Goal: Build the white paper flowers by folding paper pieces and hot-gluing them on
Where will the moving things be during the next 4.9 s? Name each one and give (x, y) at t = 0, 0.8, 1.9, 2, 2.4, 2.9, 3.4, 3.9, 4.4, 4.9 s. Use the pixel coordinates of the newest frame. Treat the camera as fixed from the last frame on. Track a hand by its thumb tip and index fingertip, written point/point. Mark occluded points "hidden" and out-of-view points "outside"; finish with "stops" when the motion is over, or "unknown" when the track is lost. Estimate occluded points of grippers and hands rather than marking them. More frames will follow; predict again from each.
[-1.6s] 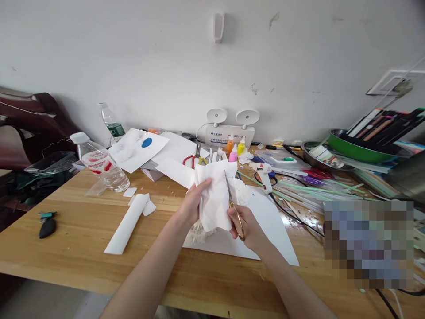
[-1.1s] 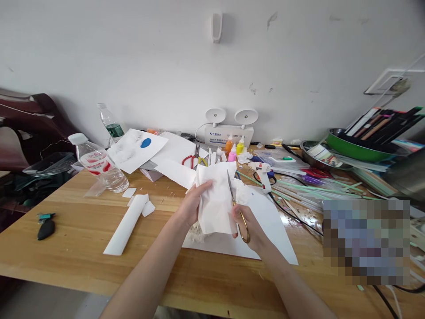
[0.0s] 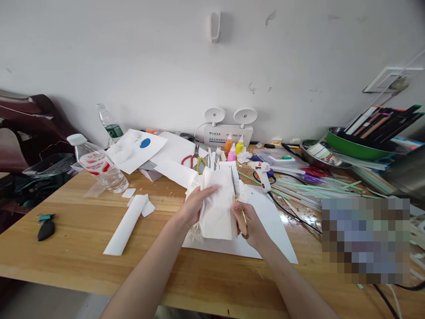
gold-handled scissors: (237, 203) (237, 201) (268, 187) (268, 190) (261, 191) (266, 190) (240, 202) (233, 207) stops
white tissue sheet: (218, 202) (219, 199) hidden hidden (219, 184) (223, 179) (197, 150) (204, 155) stops
right hand: (233, 202)/(234, 221) (236, 197)/(235, 225) (291, 185)/(240, 203) (288, 185)/(238, 200) (248, 189)/(238, 192) (252, 187)/(246, 192) (232, 203)/(224, 206) (225, 208)/(221, 212) (225, 207)/(222, 214) (226, 208)/(230, 226)

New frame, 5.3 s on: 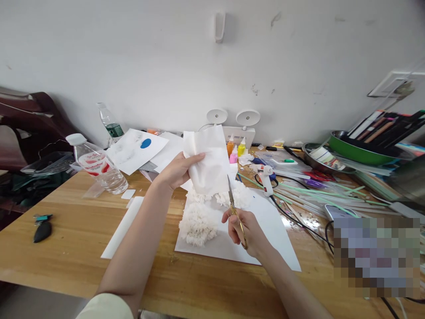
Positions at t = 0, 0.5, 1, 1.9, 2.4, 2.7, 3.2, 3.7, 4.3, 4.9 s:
gold-handled scissors: (234, 210) (234, 210) (237, 210) (240, 211) (242, 213) (243, 210) (244, 210) (241, 208) stops
white tissue sheet: (207, 161) (207, 161) (212, 163) (215, 168) (220, 171) stops
left hand: (206, 154)/(209, 150) (205, 154)/(208, 149) (210, 157)/(215, 152) (213, 161)/(217, 156) (219, 165)/(219, 158) (221, 167)/(223, 161) (219, 167)/(222, 158) (217, 164)/(220, 157) stops

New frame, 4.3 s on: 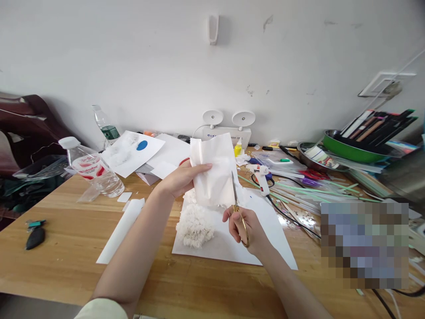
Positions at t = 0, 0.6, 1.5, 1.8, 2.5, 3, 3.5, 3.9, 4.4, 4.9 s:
gold-handled scissors: (236, 208) (236, 208) (239, 209) (240, 208) (239, 207) (241, 205) stops
white tissue sheet: (214, 171) (214, 172) (220, 181) (219, 180) (218, 178) (222, 184) (225, 187) (225, 187) (223, 185) (222, 188)
left hand: (213, 164)/(216, 158) (212, 165)/(217, 160) (219, 176)/(225, 166) (219, 173)/(226, 167) (217, 168)/(224, 166) (223, 173)/(227, 170) (228, 176)/(232, 177) (227, 176)/(232, 177) (226, 174)/(229, 171) (224, 169)/(224, 168)
right hand: (233, 211)/(228, 230) (236, 211)/(230, 230) (238, 208)/(238, 235) (235, 208)/(237, 234) (233, 207)/(230, 226) (242, 206)/(241, 235) (243, 204)/(242, 231) (240, 204)/(242, 228) (237, 203)/(240, 226) (243, 203)/(242, 229)

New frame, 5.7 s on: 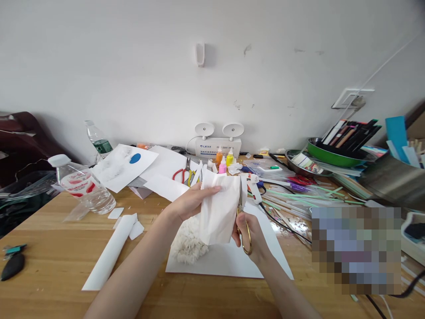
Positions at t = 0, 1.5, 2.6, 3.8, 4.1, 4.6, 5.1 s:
gold-handled scissors: (241, 213) (237, 211) (251, 205) (226, 225) stops
white tissue sheet: (220, 206) (217, 203) hidden (198, 177) stops
right hand: (238, 213)/(237, 235) (232, 210)/(238, 236) (254, 200)/(230, 213) (221, 227)/(219, 238) (221, 226)/(221, 240) (220, 226)/(222, 241) (221, 226)/(227, 247)

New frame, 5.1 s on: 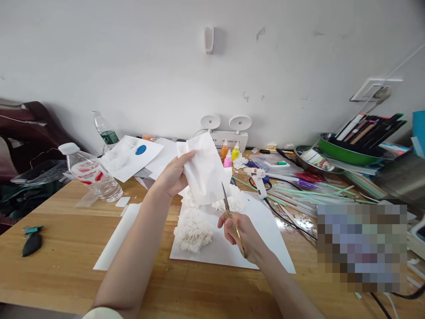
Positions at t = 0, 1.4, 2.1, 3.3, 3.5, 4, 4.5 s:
white tissue sheet: (202, 168) (201, 169) (207, 173) (215, 178) (214, 177) (211, 175) (210, 174)
left hand: (196, 153)/(202, 152) (194, 152)/(200, 151) (201, 155)/(207, 156) (209, 161)/(217, 161) (209, 160)/(217, 161) (208, 158)/(213, 159) (211, 164)/(212, 158)
right hand: (225, 218)/(230, 238) (218, 220)/(224, 234) (230, 218)/(235, 243) (234, 217)/(234, 242) (233, 216)/(234, 240) (230, 215)/(232, 238) (227, 214)/(229, 233)

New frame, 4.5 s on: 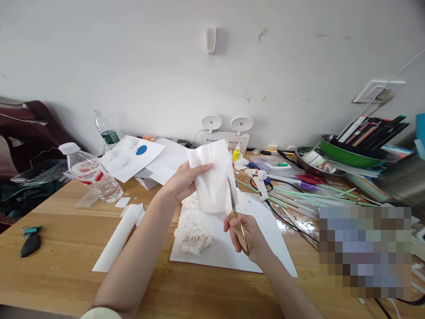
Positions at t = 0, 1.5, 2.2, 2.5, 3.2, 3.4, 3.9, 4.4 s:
gold-handled scissors: (235, 214) (242, 214) (242, 213) (242, 213) (241, 211) (241, 210) (241, 210) (247, 209)
white tissue sheet: (212, 175) (221, 187) (222, 187) (221, 187) (220, 186) (220, 186) (221, 187) (227, 196)
left hand: (212, 165)/(214, 159) (224, 177)/(228, 169) (223, 171)/(228, 167) (223, 170)/(228, 170) (222, 169)/(225, 169) (221, 169)/(225, 168) (222, 170)/(226, 169) (231, 180)/(236, 177)
right hand: (228, 217)/(230, 235) (233, 212)/(236, 232) (234, 209)/(241, 236) (235, 209)/(241, 237) (235, 210)/(238, 234) (233, 210)/(235, 232) (238, 209)/(241, 237) (242, 208)/(242, 233)

